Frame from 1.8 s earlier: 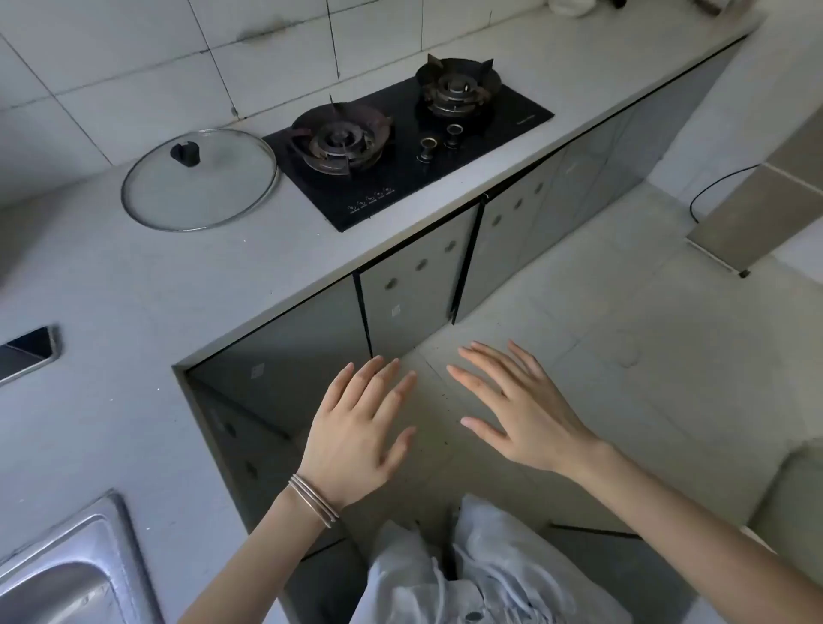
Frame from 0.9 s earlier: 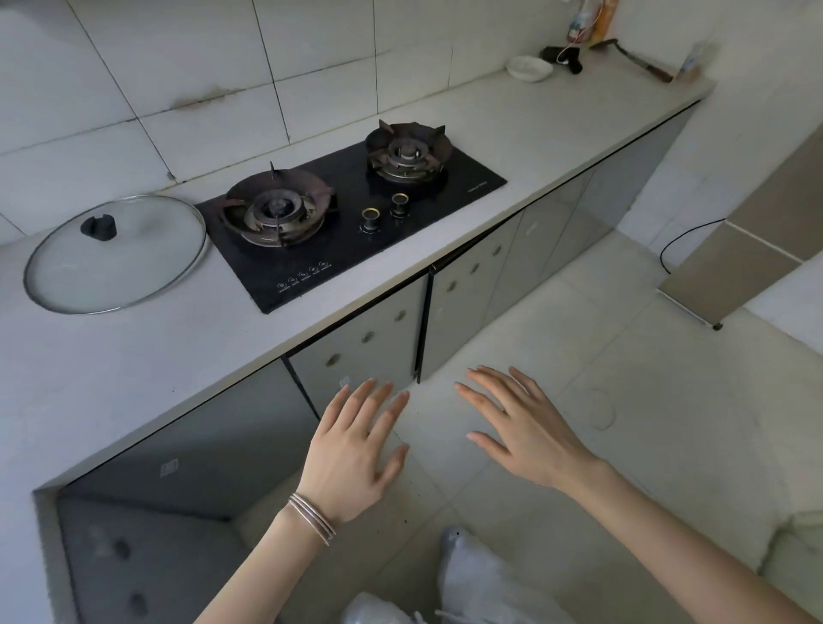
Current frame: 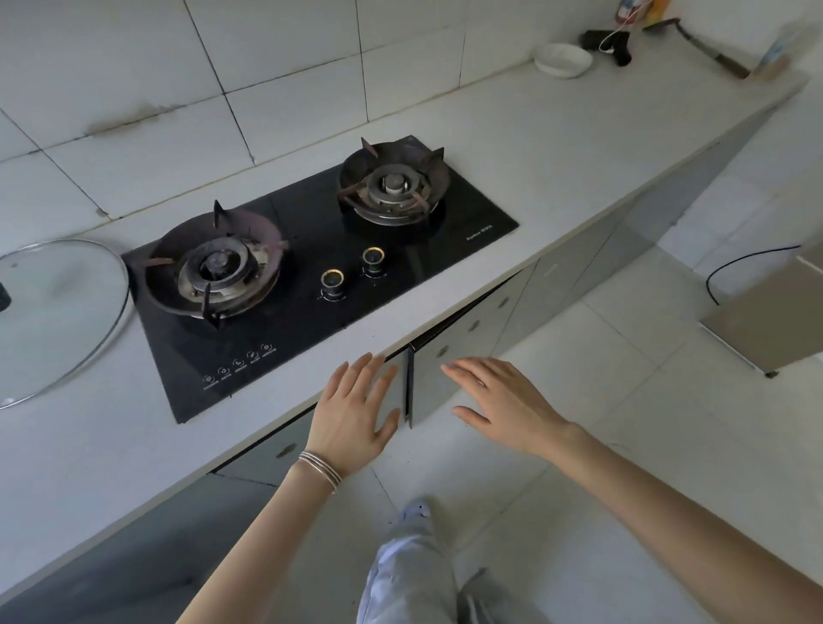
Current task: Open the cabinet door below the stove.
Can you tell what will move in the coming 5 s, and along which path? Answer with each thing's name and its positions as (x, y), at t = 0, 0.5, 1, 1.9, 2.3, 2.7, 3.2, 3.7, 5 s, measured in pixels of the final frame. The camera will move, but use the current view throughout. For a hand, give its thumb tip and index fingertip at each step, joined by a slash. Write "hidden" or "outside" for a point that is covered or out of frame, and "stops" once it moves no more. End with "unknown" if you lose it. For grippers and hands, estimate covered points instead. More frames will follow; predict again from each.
grey cabinet door, right-hinged: (465, 337) (465, 337) (460, 347) (497, 348) (508, 351) (521, 359) (547, 357) (553, 334) (553, 334)
left hand: (395, 410)/(389, 373) (410, 352)/(405, 323) (405, 348)/(405, 317) (419, 367)/(422, 327) (448, 373)/(435, 328) (515, 383)/(502, 344) (582, 405)/(560, 379) (502, 410)/(477, 385) (395, 356)/(359, 375)
right hand: (454, 405)/(449, 368) (433, 351)/(439, 332) (419, 338)/(430, 329) (475, 387)/(485, 368) (524, 407)/(531, 384) (594, 413)/(592, 392) (655, 396)/(652, 367) (556, 373)/(539, 327) (425, 330)/(387, 313)

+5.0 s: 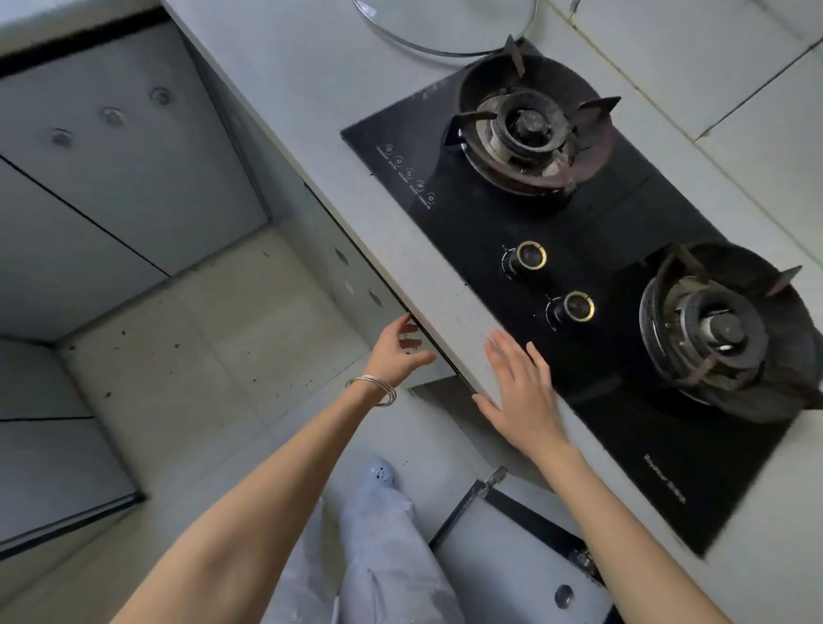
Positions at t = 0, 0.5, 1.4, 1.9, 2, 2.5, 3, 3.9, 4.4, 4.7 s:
grey cabinet door, left-hinged: (366, 289) (369, 298) (360, 304) (314, 298) (301, 298) (273, 299) (269, 297) (286, 258) stops
left hand: (435, 355)/(411, 314) (441, 369)/(423, 338) (418, 398)/(397, 371) (289, 435)/(280, 393) (247, 431)/(244, 387) (137, 409)/(158, 357) (116, 388)/(127, 332) (116, 396)/(135, 335) (238, 450)/(272, 391) (312, 404)/(335, 353)
right hand: (477, 395)/(493, 338) (479, 392)/(491, 337) (475, 395)/(491, 340) (368, 453)/(379, 395) (332, 463)/(346, 404) (241, 484)/(268, 421) (209, 463)/(235, 401) (219, 510)/(271, 456) (313, 519)/(366, 472) (369, 452)/(412, 415)

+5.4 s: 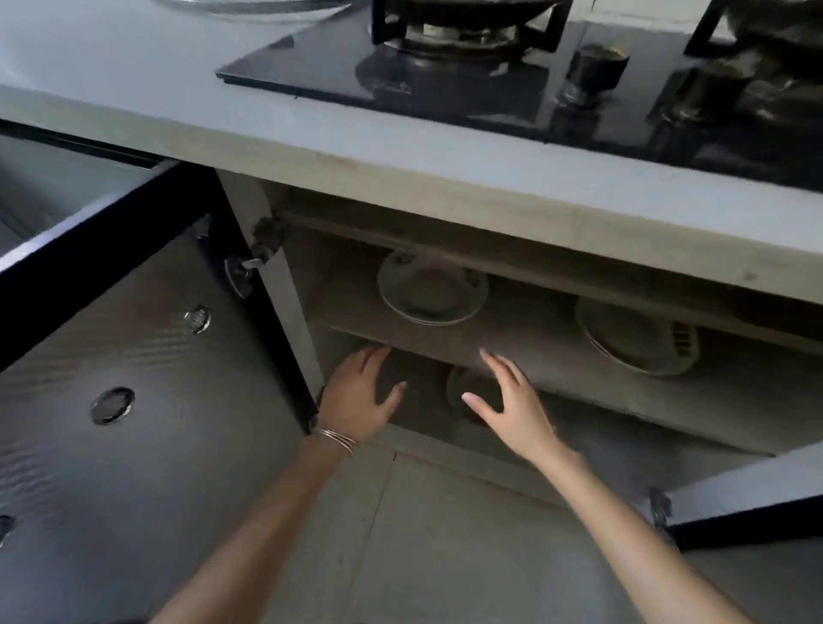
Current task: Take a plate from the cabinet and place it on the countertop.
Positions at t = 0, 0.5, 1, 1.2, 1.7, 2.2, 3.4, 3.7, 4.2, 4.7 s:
stack of white floral plates: (432, 286) (432, 286) (431, 310) (434, 336) (437, 333) (433, 380) hidden hidden hidden hidden
left hand: (405, 381)/(386, 349) (412, 336)/(403, 306) (414, 331)/(405, 324) (418, 359)/(407, 346) (418, 332)/(401, 301) (414, 384)/(380, 342) unknown
right hand: (463, 392)/(481, 348) (452, 334)/(465, 300) (454, 335)/(457, 322) (458, 361)/(461, 343) (461, 333)/(489, 302) (462, 391)/(497, 352) unknown

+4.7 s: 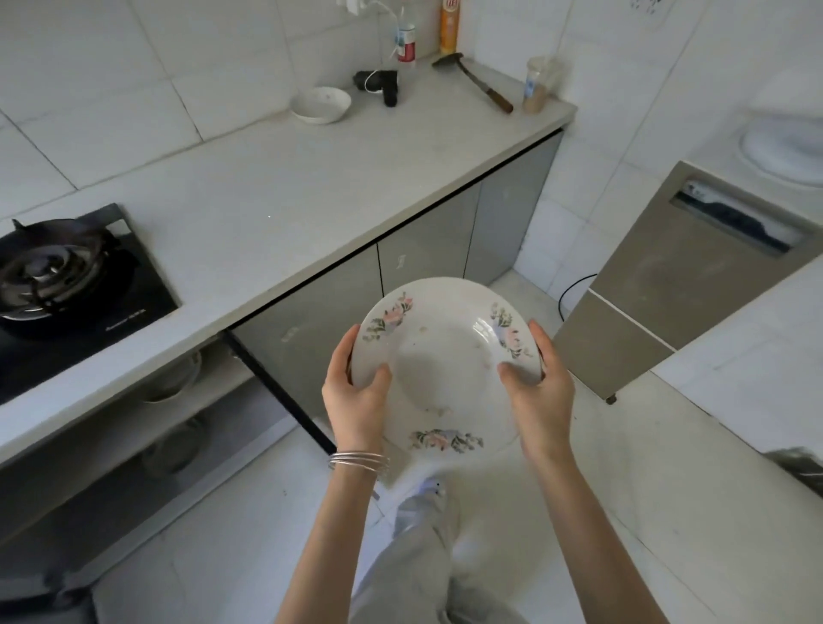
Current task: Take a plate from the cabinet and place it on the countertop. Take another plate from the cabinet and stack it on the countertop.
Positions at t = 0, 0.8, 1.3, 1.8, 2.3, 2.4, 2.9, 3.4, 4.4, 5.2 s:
stack of white floral plates: (445, 371) (442, 233) (427, 174) (395, 156) (351, 128) (344, 127) (329, 124) (325, 128) (319, 116) (314, 105)
left hand: (384, 366)/(361, 327) (400, 214)/(380, 190) (397, 152)/(380, 132) (369, 136)/(349, 123) (324, 111)/(308, 100) (319, 111)/(304, 101) (306, 108)/(299, 97) (301, 114)/(292, 106) (305, 103)/(288, 100) (351, 126)/(326, 137)
right hand: (502, 365)/(529, 322) (483, 200)/(493, 172) (460, 135)/(465, 110) (422, 113)/(420, 93) (373, 91)/(372, 75) (365, 90)/(363, 77) (348, 94)/(344, 89) (343, 97)/(340, 88) (339, 86)/(335, 72) (359, 111)/(339, 108)

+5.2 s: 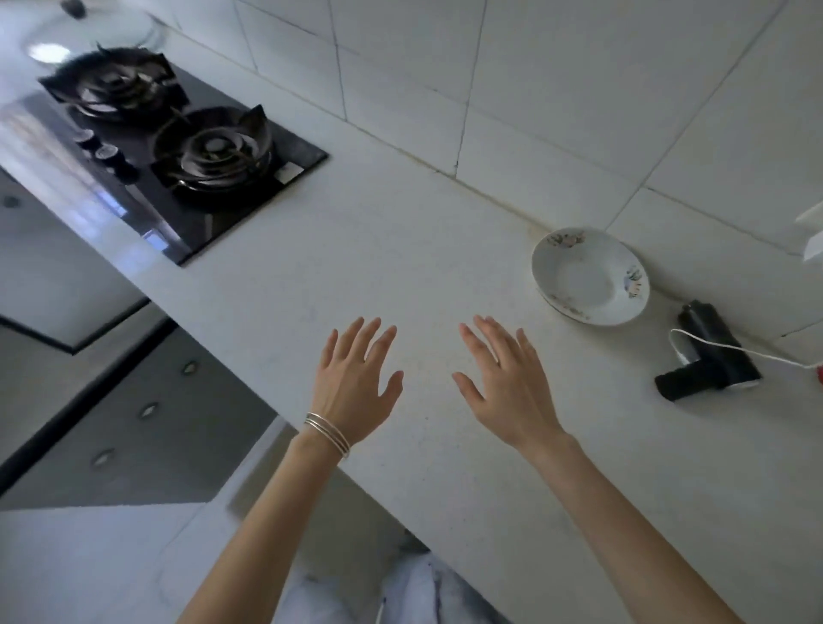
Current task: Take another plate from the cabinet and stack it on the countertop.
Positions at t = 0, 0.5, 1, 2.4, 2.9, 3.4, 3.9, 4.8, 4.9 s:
left hand: (401, 369)/(388, 334) (184, 552)/(190, 498) outside outside outside outside outside (87, 285)/(112, 278) (116, 290)/(140, 281)
right hand: (458, 370)/(467, 330) (272, 520)/(286, 465) outside/(25, 577) outside outside outside outside (106, 296)/(130, 286) (135, 301)/(155, 291)

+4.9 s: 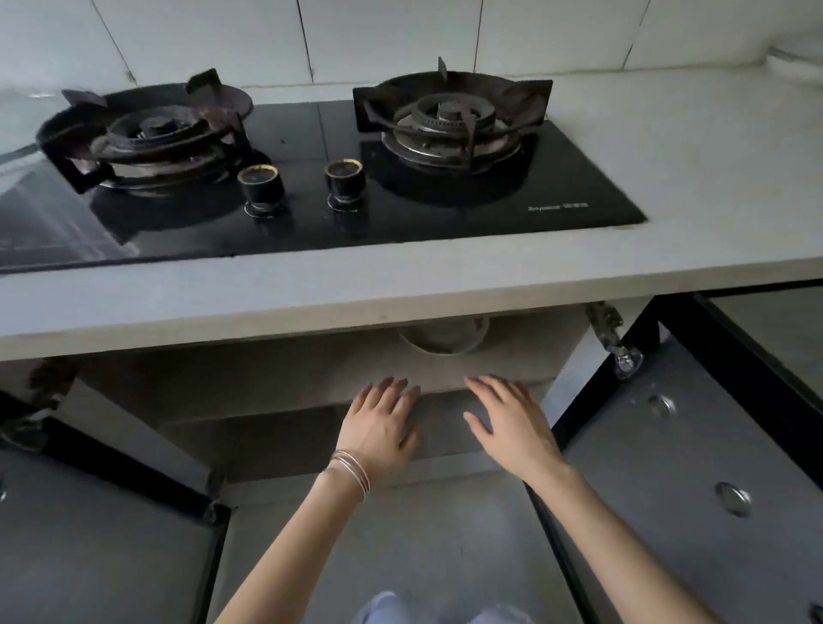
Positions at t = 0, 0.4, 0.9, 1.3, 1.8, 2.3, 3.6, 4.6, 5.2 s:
stack of scalloped red-patterned plates: (444, 335) (444, 335) (441, 327) (447, 360) (446, 361) (447, 375) hidden hidden hidden
left hand: (416, 428)/(411, 399) (413, 397)/(408, 374) (405, 390)/(399, 367) (409, 384)/(403, 364) (423, 368)/(405, 330) (421, 379)/(401, 347) outside unknown
right hand: (467, 413)/(468, 380) (464, 378)/(465, 355) (451, 354)/(448, 342) (463, 397)/(457, 386) (466, 366)/(482, 333) (474, 379)/(487, 348) unknown

